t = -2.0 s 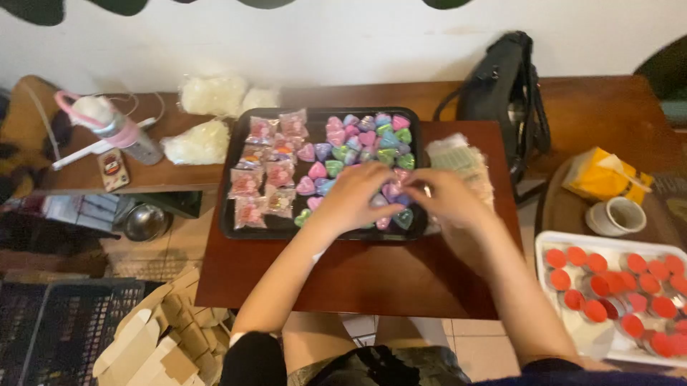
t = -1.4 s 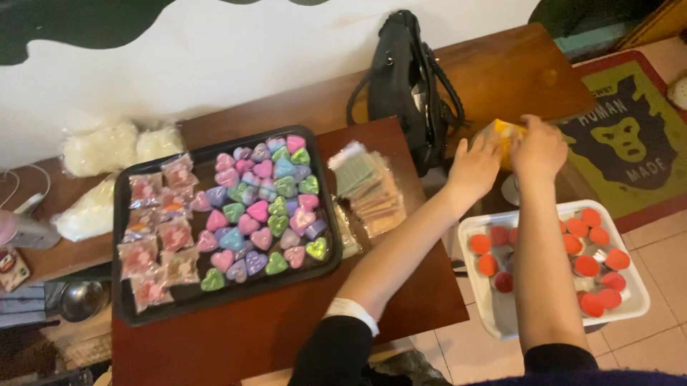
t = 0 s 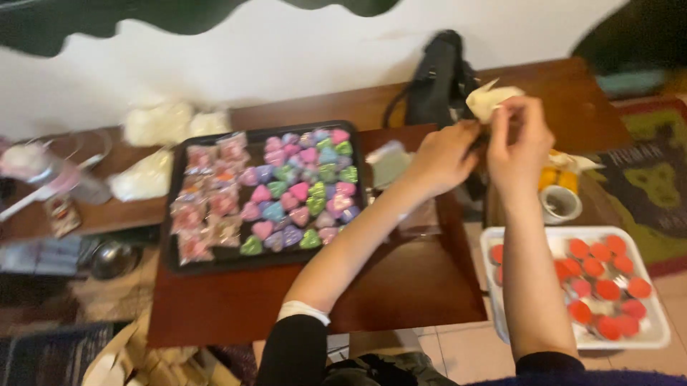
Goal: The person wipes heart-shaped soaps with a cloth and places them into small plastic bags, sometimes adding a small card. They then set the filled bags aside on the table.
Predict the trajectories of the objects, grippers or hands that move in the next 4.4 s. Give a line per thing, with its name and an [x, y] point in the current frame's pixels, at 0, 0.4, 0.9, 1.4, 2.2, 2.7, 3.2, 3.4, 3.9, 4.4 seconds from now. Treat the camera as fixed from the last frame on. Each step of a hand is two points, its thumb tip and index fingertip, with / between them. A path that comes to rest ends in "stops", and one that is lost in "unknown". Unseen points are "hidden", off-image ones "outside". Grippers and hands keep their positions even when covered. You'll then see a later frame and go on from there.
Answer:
cream tissue cloth: [492, 102] [275, 161] [197, 205] [218, 214] [220, 214] [288, 225] [357, 209] [357, 207] [348, 195] [316, 183]
light blue heart soap: [274, 211] [274, 211] [276, 212] [258, 194] [275, 180] [426, 138] [423, 139] [421, 140] hidden hidden
small clear printed bag: hidden hidden hidden hidden hidden hidden hidden hidden [389, 150] [350, 140]
left hand: [474, 156]/[478, 127] [289, 155]/[301, 151] [213, 190]/[208, 178] [241, 189]/[262, 182] [253, 191]/[252, 181] [329, 185]/[333, 162] [400, 182]/[389, 174] [392, 174]/[387, 171] [382, 158]/[370, 161] [331, 140]/[328, 136]
right hand: [502, 108]/[506, 111] [314, 179]/[313, 172] [278, 223]/[272, 206] [259, 201]/[257, 182] [266, 187]/[267, 169] [416, 138]/[423, 129] [429, 130]/[429, 129] [427, 131]/[427, 130] [410, 137]/[408, 141] [391, 156]/[397, 154]

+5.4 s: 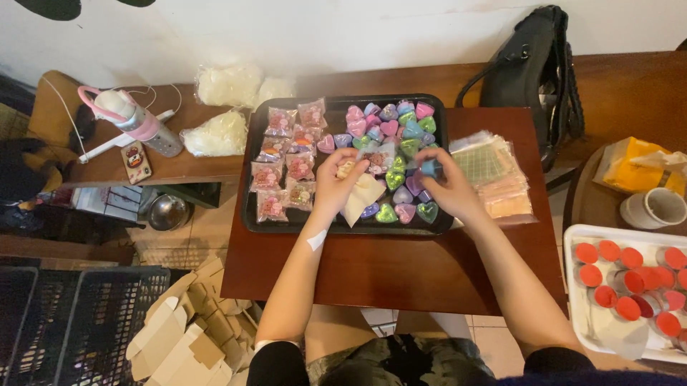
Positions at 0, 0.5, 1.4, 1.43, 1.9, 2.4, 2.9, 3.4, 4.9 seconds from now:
cream tissue cloth: [361, 194] [371, 215] hidden hidden hidden [445, 201] [432, 194] [416, 175] [335, 191]
light blue heart soap: [428, 167] [435, 182] [460, 231] [460, 231] [502, 208] [511, 157] [503, 162] [482, 173] [371, 163]
small clear printed bag: [378, 158] [400, 187] [433, 240] [433, 240] [440, 242] [427, 249] stops
small clear printed bag: hidden hidden hidden hidden hidden hidden [467, 161] [440, 141] [345, 151]
stack of green checked bags: [480, 163] [480, 163] [480, 163] [480, 163] [480, 163] [477, 153] [476, 168] [467, 170] [473, 174]
left hand: [365, 165]/[360, 155] [387, 186]/[385, 180] [420, 232]/[411, 226] [419, 232]/[411, 226] [436, 239]/[418, 226] [454, 177]/[447, 178] [458, 165]/[445, 167] [425, 139]/[417, 141] [338, 158]/[336, 158]
right hand: [418, 177]/[418, 160] [416, 186]/[413, 179] [447, 233]/[451, 233] [447, 232]/[452, 233] [474, 206]/[486, 201] [492, 153]/[515, 139] [486, 157]/[502, 147] [466, 178]/[470, 167] [367, 177]/[365, 152]

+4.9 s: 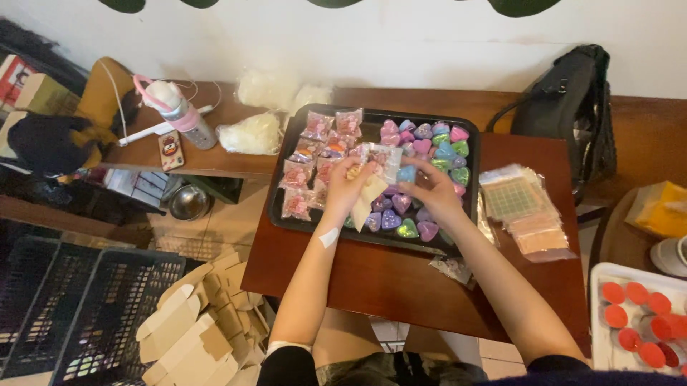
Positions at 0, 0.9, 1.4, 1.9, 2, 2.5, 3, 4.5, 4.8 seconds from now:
cream tissue cloth: [366, 197] [366, 197] [371, 203] [369, 207] [369, 207] [368, 209] [373, 211] [372, 207] [363, 209]
light blue heart soap: [406, 174] [403, 176] [403, 175] [402, 176] [399, 175] [394, 176] [389, 174] [395, 180] [392, 183]
small clear printed bag: [380, 160] [372, 159] [373, 163] [376, 166] [376, 166] [381, 167] [386, 174] [393, 179] [391, 181]
left hand: [373, 166]/[371, 166] [372, 164]/[366, 159] [377, 172]/[374, 162] [384, 175]/[382, 173] [383, 176]/[381, 173] [383, 179]/[380, 172] [391, 185]/[385, 175] [380, 177]/[377, 174] [378, 179]/[375, 179]

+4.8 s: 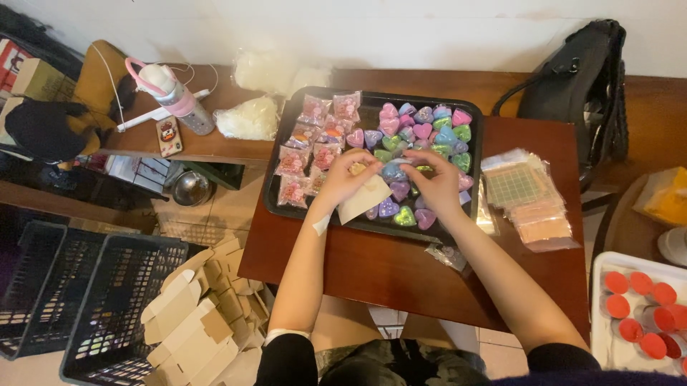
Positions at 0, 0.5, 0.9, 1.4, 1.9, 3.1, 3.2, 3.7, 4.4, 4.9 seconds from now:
cream tissue cloth: [363, 197] [365, 199] [368, 199] [362, 201] [362, 195] hidden hidden [403, 257] [444, 265] [473, 242]
light blue heart soap: [392, 172] [388, 172] [389, 174] [390, 177] [386, 171] [316, 111] stops
small clear printed bag: [447, 256] [447, 256] [447, 256] [447, 256] [447, 256] [447, 256] [447, 256] [447, 256] [472, 257] [455, 252]
small clear printed bag: [391, 169] [388, 171] [389, 173] [390, 176] [386, 170] [316, 111] stops
stack of green checked bags: [512, 181] [512, 181] [512, 181] [512, 181] [512, 181] [512, 181] [512, 181] [512, 181] [527, 182] [520, 179]
left hand: [378, 167]/[375, 166] [375, 166]/[371, 166] [375, 164]/[371, 167] [382, 169]/[380, 163] [374, 162]/[374, 152] [307, 132]/[303, 118] [308, 133]/[303, 109] [432, 243]/[422, 234] [476, 247]/[479, 228] [506, 212]/[495, 205]
right hand: [402, 169]/[404, 153] [399, 170]/[400, 161] [398, 170]/[399, 162] [399, 168]/[402, 163] [403, 167]/[401, 157] [407, 166]/[405, 159] [415, 164]/[414, 156] [487, 205]/[490, 196] [500, 190]/[508, 182] [540, 168]/[536, 166]

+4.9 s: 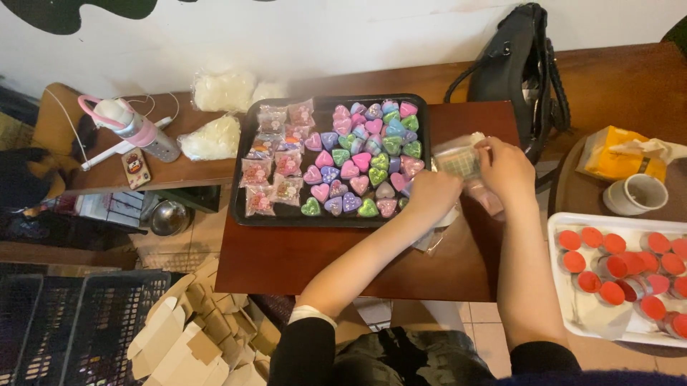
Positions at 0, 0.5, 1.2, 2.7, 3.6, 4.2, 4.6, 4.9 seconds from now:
cream tissue cloth: [435, 227] [432, 199] [391, 186] [375, 179] [366, 182] [372, 194] [370, 191] [376, 187]
pink-purple heart soap: hidden hidden [442, 162] [381, 173] [376, 186] [381, 177] [386, 175] [387, 179]
left hand: [460, 194]/[449, 190] [444, 163]/[440, 160] [386, 174]/[386, 158] [369, 183]/[379, 164] [365, 174]/[373, 170] [376, 187]/[380, 183] [377, 188]/[379, 175] [381, 188]/[385, 170]
right hand: [482, 149]/[480, 148] [465, 173]/[479, 152] [431, 173]/[434, 154] [382, 186]/[383, 162] [374, 196]/[370, 178] [382, 189]/[384, 167] [386, 185]/[387, 165] [385, 193]/[383, 171]

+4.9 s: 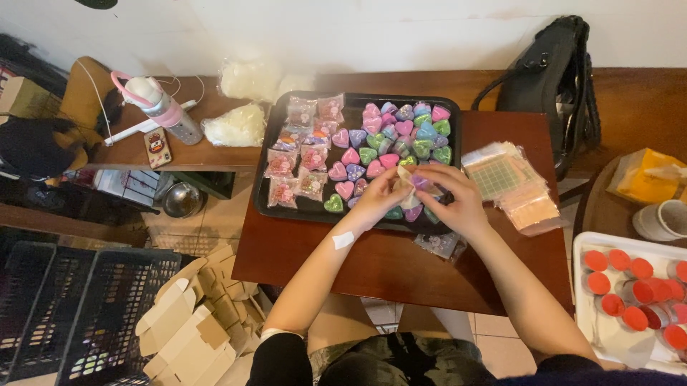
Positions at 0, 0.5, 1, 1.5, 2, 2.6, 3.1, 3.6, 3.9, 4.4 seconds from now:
cream tissue cloth: [406, 188] [399, 184] [358, 161] [344, 156] [351, 159] [353, 160] [389, 173] [395, 181] [394, 192] [403, 185]
pink-purple heart soap: [421, 181] [413, 186] [433, 168] hidden hidden hidden hidden hidden hidden hidden
blue-violet patterned heart soap: hidden hidden [435, 196] [435, 195] [435, 194] [438, 192] [418, 186] [413, 186] [408, 190] [408, 191]
left hand: [411, 190]/[416, 172] [399, 178]/[408, 171] [358, 151]/[362, 149] [333, 145]/[339, 143] [342, 148]/[347, 145] [342, 150]/[350, 148] [379, 162]/[392, 155] [385, 166]/[409, 164] [394, 175]/[410, 171] [399, 174]/[407, 173]
right hand: [418, 195]/[419, 173] [412, 200]/[414, 170] [435, 178]/[437, 155] [409, 200]/[405, 173] [434, 204]/[444, 184] [438, 199]/[445, 180] [419, 196]/[425, 177] [415, 197]/[420, 177] [410, 203]/[413, 174] [404, 204]/[417, 176]

